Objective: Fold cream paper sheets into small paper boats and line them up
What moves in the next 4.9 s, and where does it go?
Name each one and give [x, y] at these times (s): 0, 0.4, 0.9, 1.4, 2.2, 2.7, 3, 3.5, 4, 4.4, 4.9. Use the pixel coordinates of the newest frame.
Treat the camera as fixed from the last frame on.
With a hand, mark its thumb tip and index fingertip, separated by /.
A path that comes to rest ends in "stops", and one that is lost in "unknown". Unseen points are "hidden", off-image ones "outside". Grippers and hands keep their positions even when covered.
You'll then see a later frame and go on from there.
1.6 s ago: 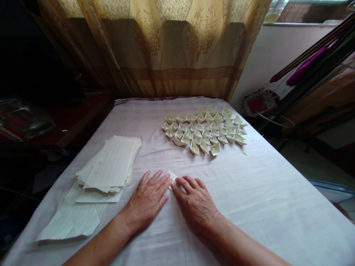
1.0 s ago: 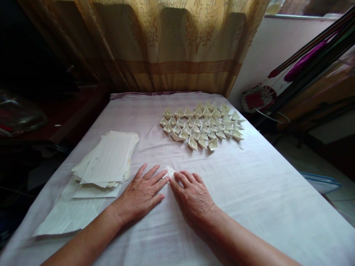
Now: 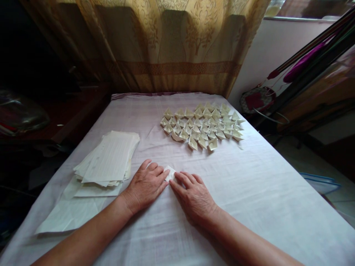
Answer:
small folded cream paper: [170, 173] [171, 174] [170, 174] [170, 173] [170, 180] [170, 181] [172, 181] [169, 180] stops
left hand: [168, 182]/[170, 173] [166, 175]/[169, 168] [168, 175]/[168, 169] [170, 176]/[169, 178] [163, 192]/[167, 186] [166, 190]/[167, 188] [167, 186]/[168, 185] [166, 188]/[169, 187] [164, 181]/[164, 183] [163, 178]/[162, 180] [162, 178]/[159, 181]
right hand: [177, 193]/[169, 181] [177, 193]/[169, 182] [176, 180]/[173, 179] [173, 180]/[173, 174] [172, 191]/[168, 188] [174, 192]/[171, 189] [177, 188]/[172, 181] [172, 185]/[172, 185] [175, 179]/[177, 183] [174, 176]/[177, 182] [175, 175]/[177, 182]

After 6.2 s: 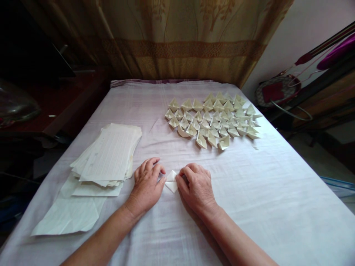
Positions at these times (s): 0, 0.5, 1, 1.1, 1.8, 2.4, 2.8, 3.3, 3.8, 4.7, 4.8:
small folded cream paper: [172, 181] [172, 182] [174, 182] [174, 182] [174, 182] [179, 176] [174, 179] stops
left hand: [162, 176]/[164, 175] [164, 176]/[172, 173] [166, 175]/[173, 173] [169, 174]/[173, 174] [172, 175]/[172, 174] [174, 176]/[169, 180] [169, 186]/[171, 185] [166, 186]/[166, 188] [167, 181]/[165, 185] stops
right hand: [178, 175]/[180, 179] [178, 177]/[179, 177] [181, 177]/[182, 179] [183, 177]/[182, 179] [184, 177]/[181, 178] [182, 180]/[180, 175] [177, 182]/[178, 186] [177, 188]/[175, 187] [181, 180]/[183, 187] [181, 180]/[181, 183] [181, 180]/[177, 182]

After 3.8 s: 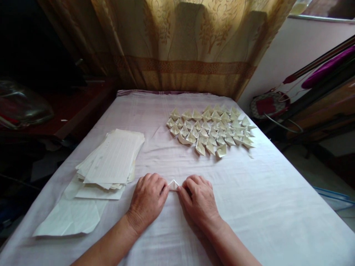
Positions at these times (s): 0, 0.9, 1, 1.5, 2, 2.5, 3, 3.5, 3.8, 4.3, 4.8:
left hand: [167, 186]/[165, 191] [167, 185]/[164, 189] [167, 186]/[164, 189] [168, 187]/[164, 190] [168, 186]/[165, 188] [164, 187]/[164, 187] [165, 190]/[174, 184] [172, 189]/[175, 184] [172, 190]/[173, 191] [169, 187]/[169, 190] [169, 187]/[170, 190]
right hand: [181, 186]/[183, 193] [181, 186]/[181, 189] [181, 186]/[177, 188] [177, 188]/[176, 189] [179, 187]/[180, 187] [184, 187]/[182, 189] [184, 188]/[182, 188] [179, 188]/[177, 185] [182, 188]/[179, 192] stops

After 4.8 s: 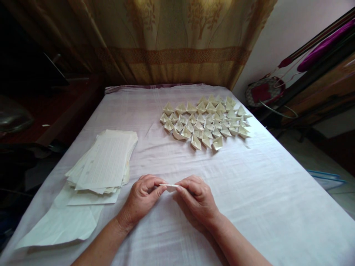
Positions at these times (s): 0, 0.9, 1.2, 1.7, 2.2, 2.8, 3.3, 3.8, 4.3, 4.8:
small folded cream paper: [170, 187] [172, 189] [171, 188] [169, 187] [172, 189] [170, 187] [161, 167] [160, 160] stops
left hand: [165, 186]/[167, 188] [164, 185]/[167, 187] [168, 188]/[168, 189] [166, 189]/[167, 187] [168, 188]/[168, 190] [165, 184]/[165, 186] [157, 164]/[159, 167] [155, 157]/[158, 160] [159, 162]/[159, 166] [159, 162]/[161, 163]
right hand: [178, 187]/[175, 189] [179, 186]/[177, 192] [176, 188]/[175, 194] [177, 190]/[177, 194] [175, 191]/[176, 195] [178, 187]/[177, 192] [166, 164]/[166, 170] [163, 160]/[162, 164] [165, 159]/[163, 160] [167, 157]/[168, 165]

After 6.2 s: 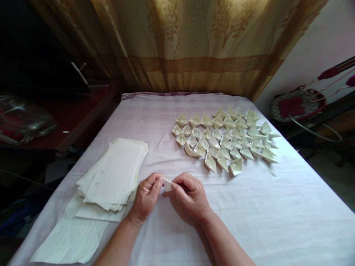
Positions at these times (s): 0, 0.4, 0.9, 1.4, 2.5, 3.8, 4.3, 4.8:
small folded cream paper: [168, 183] [169, 180] [172, 174] [168, 176] [172, 179] [172, 183] stops
left hand: [163, 178]/[164, 185] [164, 177]/[165, 179] [169, 182]/[171, 177] [168, 181]/[169, 173] [166, 182]/[171, 173] [166, 183]/[171, 178] [160, 188]/[170, 182] [160, 194]/[171, 188]
right hand: [174, 184]/[173, 190] [176, 181]/[173, 186] [179, 177]/[175, 176] [174, 181]/[171, 180] [176, 182]/[171, 177] [181, 184]/[172, 181] [179, 189]/[170, 186] [176, 190]/[169, 185]

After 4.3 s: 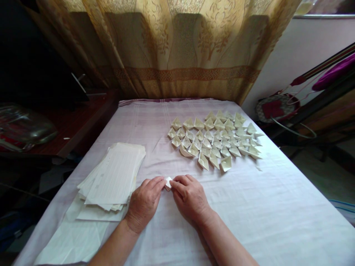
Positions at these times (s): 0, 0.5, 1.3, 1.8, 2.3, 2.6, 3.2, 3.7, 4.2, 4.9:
left hand: [157, 187]/[167, 181] [158, 193]/[168, 187] [159, 194]/[170, 188] [159, 195]/[170, 188] [158, 196]/[169, 188] [156, 197]/[168, 188] [155, 197]/[168, 187] [157, 196]/[169, 187] [155, 198]/[168, 190] [165, 193]/[168, 193]
right hand: [175, 187]/[167, 185] [173, 188]/[166, 184] [176, 188]/[169, 184] [176, 188]/[168, 184] [170, 187]/[166, 180] [171, 186]/[166, 180] [168, 188]/[164, 181] [173, 188]/[169, 182] [176, 196]/[169, 188] [175, 191]/[172, 192]

